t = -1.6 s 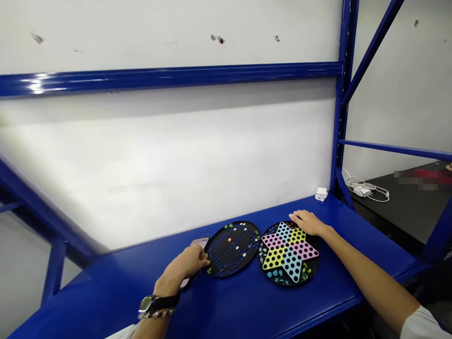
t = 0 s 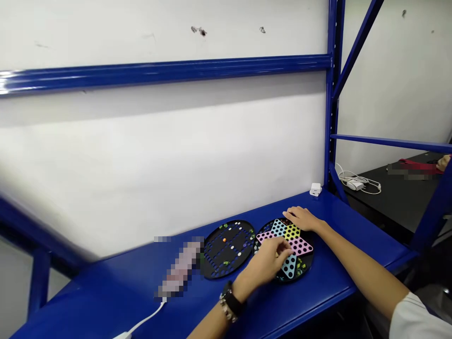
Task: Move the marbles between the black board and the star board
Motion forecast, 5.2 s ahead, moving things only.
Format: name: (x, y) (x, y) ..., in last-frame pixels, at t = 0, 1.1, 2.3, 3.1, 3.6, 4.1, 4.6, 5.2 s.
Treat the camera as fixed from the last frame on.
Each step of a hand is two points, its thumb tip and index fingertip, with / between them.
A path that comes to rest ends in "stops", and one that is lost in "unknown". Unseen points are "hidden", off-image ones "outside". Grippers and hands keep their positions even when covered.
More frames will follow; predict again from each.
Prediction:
left hand: (292, 250)/(290, 255) (201, 258)/(207, 251) (243, 260)/(247, 253) (253, 229)/(252, 230) (257, 232)/(254, 244) (253, 231)/(253, 245) (218, 217)/(223, 232) (217, 220)/(218, 225)

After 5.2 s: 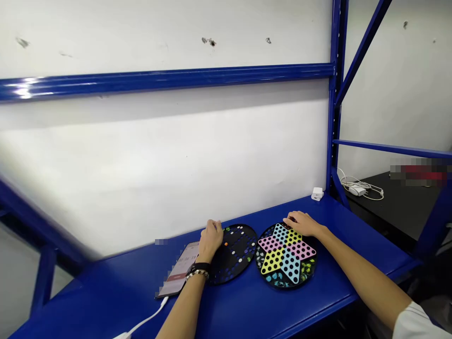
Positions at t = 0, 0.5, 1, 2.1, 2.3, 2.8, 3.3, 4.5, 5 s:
colorful star board: (286, 254) (286, 254) (286, 254) (288, 258) (287, 263) stops
left hand: (220, 221)/(220, 226) (231, 227)/(225, 231) (236, 226)/(230, 224) (255, 244)/(251, 257) (254, 239)/(252, 253) (318, 248)/(310, 249) (321, 247)/(313, 245) (254, 231)/(259, 229) (229, 238)/(229, 241)
right hand: (284, 218)/(290, 226) (284, 219)/(289, 226) (284, 218)/(289, 225) (290, 226)/(295, 227) (295, 229)/(300, 229) (289, 227)/(301, 231) (286, 226)/(298, 234) (287, 224)/(301, 227) (287, 224)/(301, 228)

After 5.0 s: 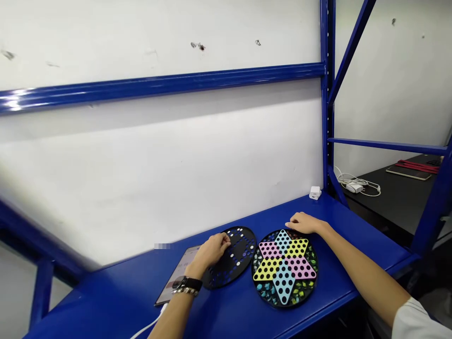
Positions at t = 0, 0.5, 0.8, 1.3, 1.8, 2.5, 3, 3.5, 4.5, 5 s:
round black board with printed reverse: (227, 257) (227, 257) (227, 257) (227, 257) (223, 251) (287, 263) (285, 266) (286, 266) (291, 256) (290, 257)
left hand: (227, 242)/(228, 245) (310, 261)/(314, 263) (310, 263)/(312, 266) (239, 273)/(236, 274) (239, 258)/(234, 262) (263, 227)/(263, 240) (262, 233)/(259, 244) (274, 248)/(268, 234) (271, 245)/(269, 232) (265, 242)/(262, 245)
right hand: (285, 225)/(299, 228) (286, 225)/(298, 230) (285, 225)/(299, 230) (286, 225)/(300, 228) (285, 225)/(299, 230) (288, 212)/(296, 224) (285, 220)/(297, 227) (285, 233)/(300, 231) (284, 229)/(285, 224) (285, 226)/(287, 225)

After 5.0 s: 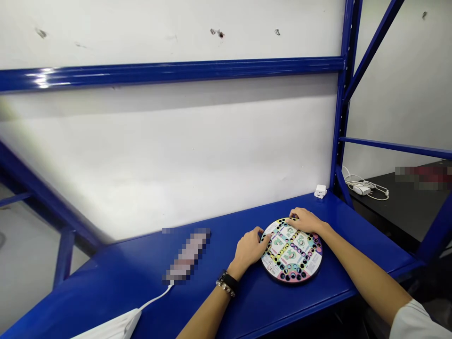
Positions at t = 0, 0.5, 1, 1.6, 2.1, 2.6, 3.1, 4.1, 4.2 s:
round black board with printed reverse: (291, 250) (291, 252) (290, 254) (215, 236) (234, 238) (237, 244) (237, 244) (232, 261) (232, 261)
colorful star board: (288, 254) (288, 254) (288, 254) (288, 254) (288, 254) (294, 252) stops
left hand: (268, 234)/(264, 236) (267, 234)/(263, 235) (269, 225)/(263, 235) (232, 216)/(233, 216) (254, 248)/(255, 245) (264, 240)/(265, 238) (274, 242)/(266, 240) (270, 242)/(266, 255) (270, 242)/(266, 256)
right hand: (287, 221)/(290, 220) (286, 219)/(290, 221) (288, 204)/(292, 214) (294, 197)/(293, 208) (290, 203)/(291, 213) (288, 222)/(293, 223) stops

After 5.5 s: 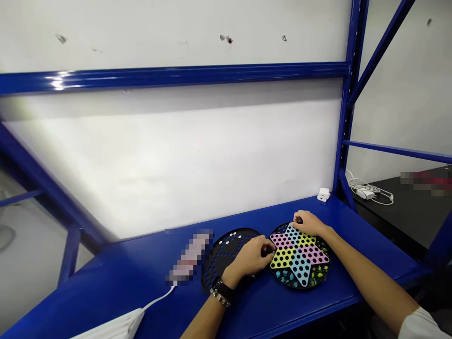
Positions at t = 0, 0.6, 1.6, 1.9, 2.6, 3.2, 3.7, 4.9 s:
left hand: (271, 256)/(275, 252) (251, 235)/(254, 238) (280, 241)/(277, 236) (280, 238)/(277, 236) (279, 236)/(274, 246) (278, 232)/(273, 245) (257, 235)/(248, 247) (263, 227)/(260, 238)
right hand: (292, 224)/(298, 226) (292, 224)/(297, 226) (286, 242)/(282, 229) (285, 243)/(282, 230) (286, 242)/(283, 230) (286, 241)/(283, 229) (286, 240)/(283, 229) (302, 226)/(295, 229)

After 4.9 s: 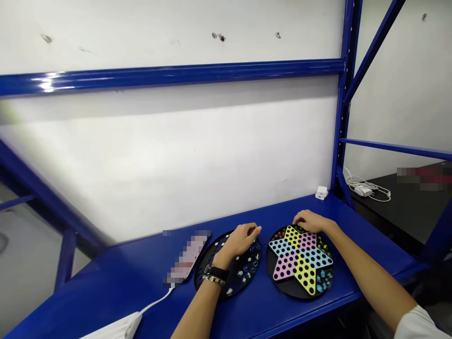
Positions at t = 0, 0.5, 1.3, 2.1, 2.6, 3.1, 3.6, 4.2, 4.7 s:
left hand: (261, 226)/(258, 237) (276, 239)/(278, 236) (282, 242)/(277, 250) (278, 238)/(272, 251) (279, 240)/(272, 254) (265, 226)/(260, 243) (254, 231)/(243, 244) (258, 228)/(250, 240) (280, 242)/(282, 237)
right hand: (300, 224)/(293, 228) (286, 227)/(296, 230) (287, 225)/(298, 229) (286, 226)/(298, 230) (287, 226)/(298, 230) (288, 228)/(296, 230) (297, 227)/(304, 228) (303, 228)/(299, 230) (285, 228)/(283, 229)

